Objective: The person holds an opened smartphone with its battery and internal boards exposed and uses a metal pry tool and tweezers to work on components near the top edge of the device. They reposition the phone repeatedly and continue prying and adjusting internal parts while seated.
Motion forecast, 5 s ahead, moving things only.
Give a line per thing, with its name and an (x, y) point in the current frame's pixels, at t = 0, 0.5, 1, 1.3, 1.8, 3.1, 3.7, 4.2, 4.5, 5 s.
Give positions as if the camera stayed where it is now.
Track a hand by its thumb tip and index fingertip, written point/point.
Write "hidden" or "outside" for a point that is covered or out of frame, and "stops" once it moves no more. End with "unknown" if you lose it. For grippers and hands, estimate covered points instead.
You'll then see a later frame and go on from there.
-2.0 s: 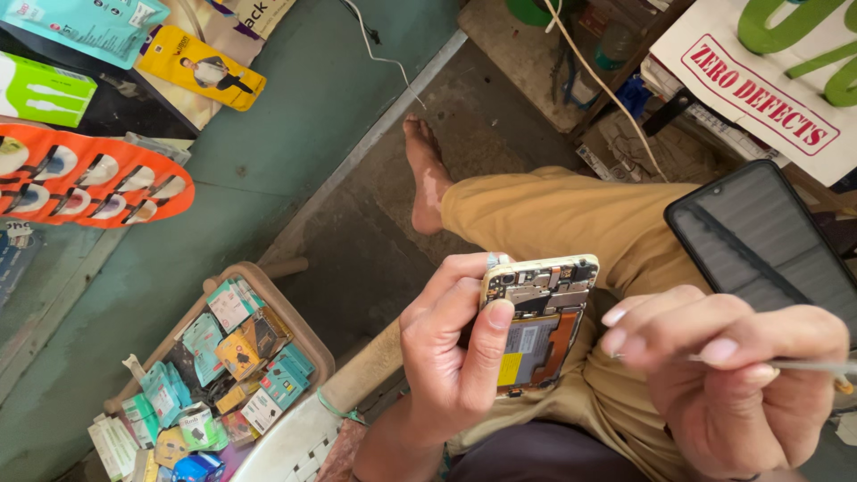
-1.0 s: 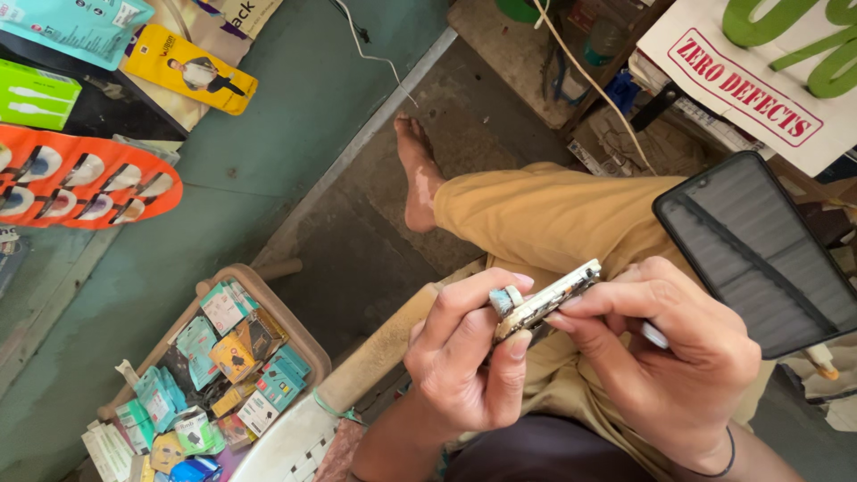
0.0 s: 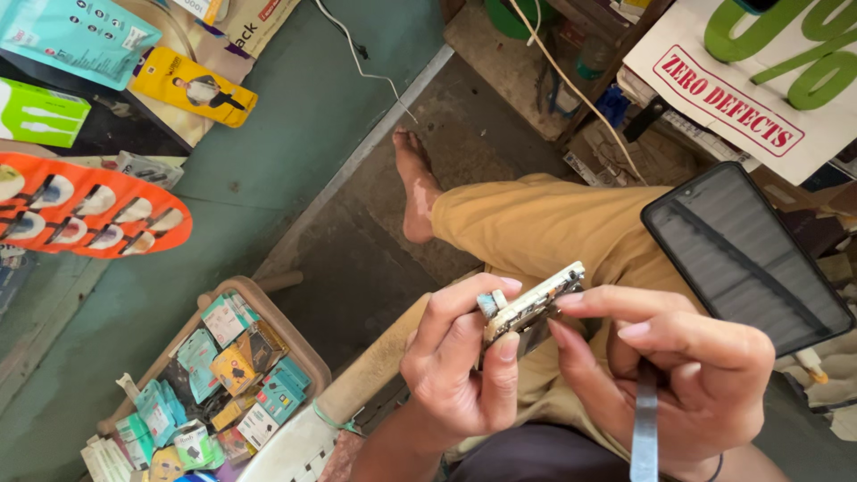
opened smartphone with exposed battery and boards: (534, 308) (537, 309) (531, 305) (523, 304) (526, 305) (531, 311) (530, 310) (523, 328) stops
curved metal tweezers: (645, 415) (628, 424) (611, 411) (617, 408) (628, 414) (634, 411) (626, 416) (757, 444) (732, 376) (666, 342)
left hand: (508, 326)/(509, 298) (513, 329)/(510, 298) (510, 323)/(504, 294) (501, 320)/(499, 290) (504, 324)/(501, 293) (506, 333)/(507, 293) (504, 326)/(500, 297) (486, 305)/(506, 298) stops
right hand: (564, 331)/(660, 319) (555, 343)/(670, 334) (546, 332)/(657, 336) (546, 328)/(644, 324) (556, 325)/(642, 301) (556, 327)/(675, 330) (548, 332)/(670, 336) (703, 364)/(676, 337) (814, 372)/(717, 338) (599, 330)/(613, 315)

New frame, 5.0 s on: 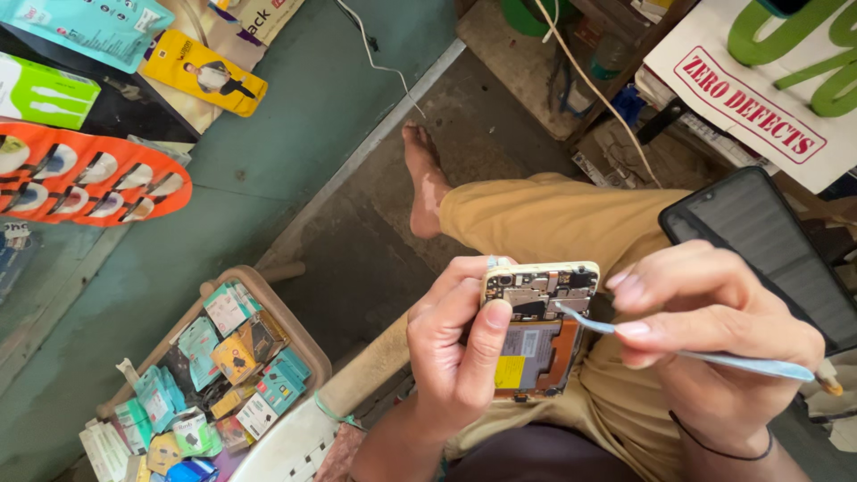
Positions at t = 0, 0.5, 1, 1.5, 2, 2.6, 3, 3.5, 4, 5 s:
opened smartphone with exposed battery and boards: (537, 327) (538, 322) (538, 322) (537, 323) (539, 318) (541, 324) (541, 321) (543, 318) (546, 314) (544, 309)
curved metal tweezers: (686, 348) (682, 318) (674, 286) (679, 300) (662, 380) (661, 332) (659, 322) (657, 290) (660, 290) (638, 283)
left hand: (500, 300)/(521, 292) (505, 304)/(520, 291) (506, 311)/(519, 296) (503, 316)/(520, 303) (507, 320)/(516, 304) (505, 321)/(519, 303) (509, 315)/(522, 303) (515, 319)/(521, 299) (515, 317)/(523, 294) (516, 311)/(520, 293)
right hand: (616, 333)/(632, 319) (625, 310)/(625, 299) (625, 302)/(622, 296) (637, 315)/(632, 305) (619, 347)/(629, 342) (636, 341)/(626, 327) (625, 332)/(620, 321) (624, 300)/(616, 297) (626, 299)/(655, 300) (625, 284)/(646, 281)

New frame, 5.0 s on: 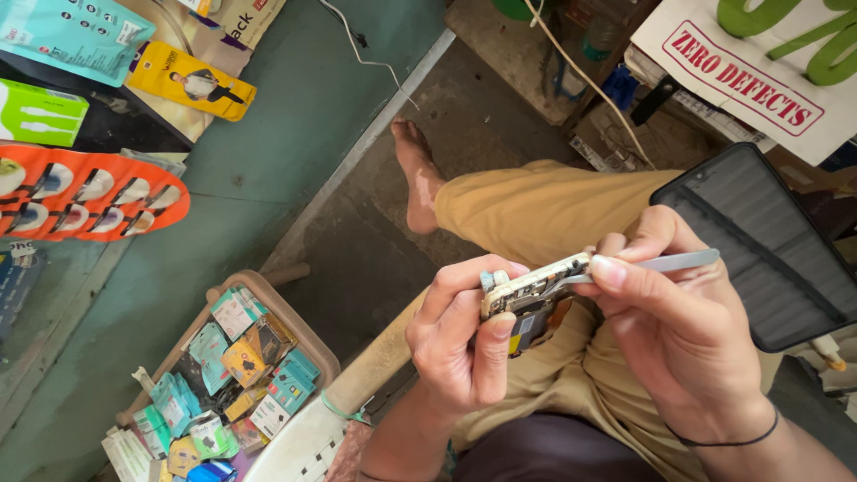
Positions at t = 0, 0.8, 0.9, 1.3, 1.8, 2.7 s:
opened smartphone with exposed battery and boards: (534, 300) (534, 295) (534, 295) (526, 277) stops
left hand: (506, 304)/(510, 285) (507, 297)/(513, 276) (506, 297)/(511, 279) (488, 275)/(506, 245) (550, 280)/(514, 252) (541, 275)/(507, 243)
right hand: (616, 270)/(637, 267) (612, 261)/(628, 254) (611, 260)/(627, 253) (607, 267)/(627, 264) (603, 276)/(626, 278) (599, 267)/(627, 273)

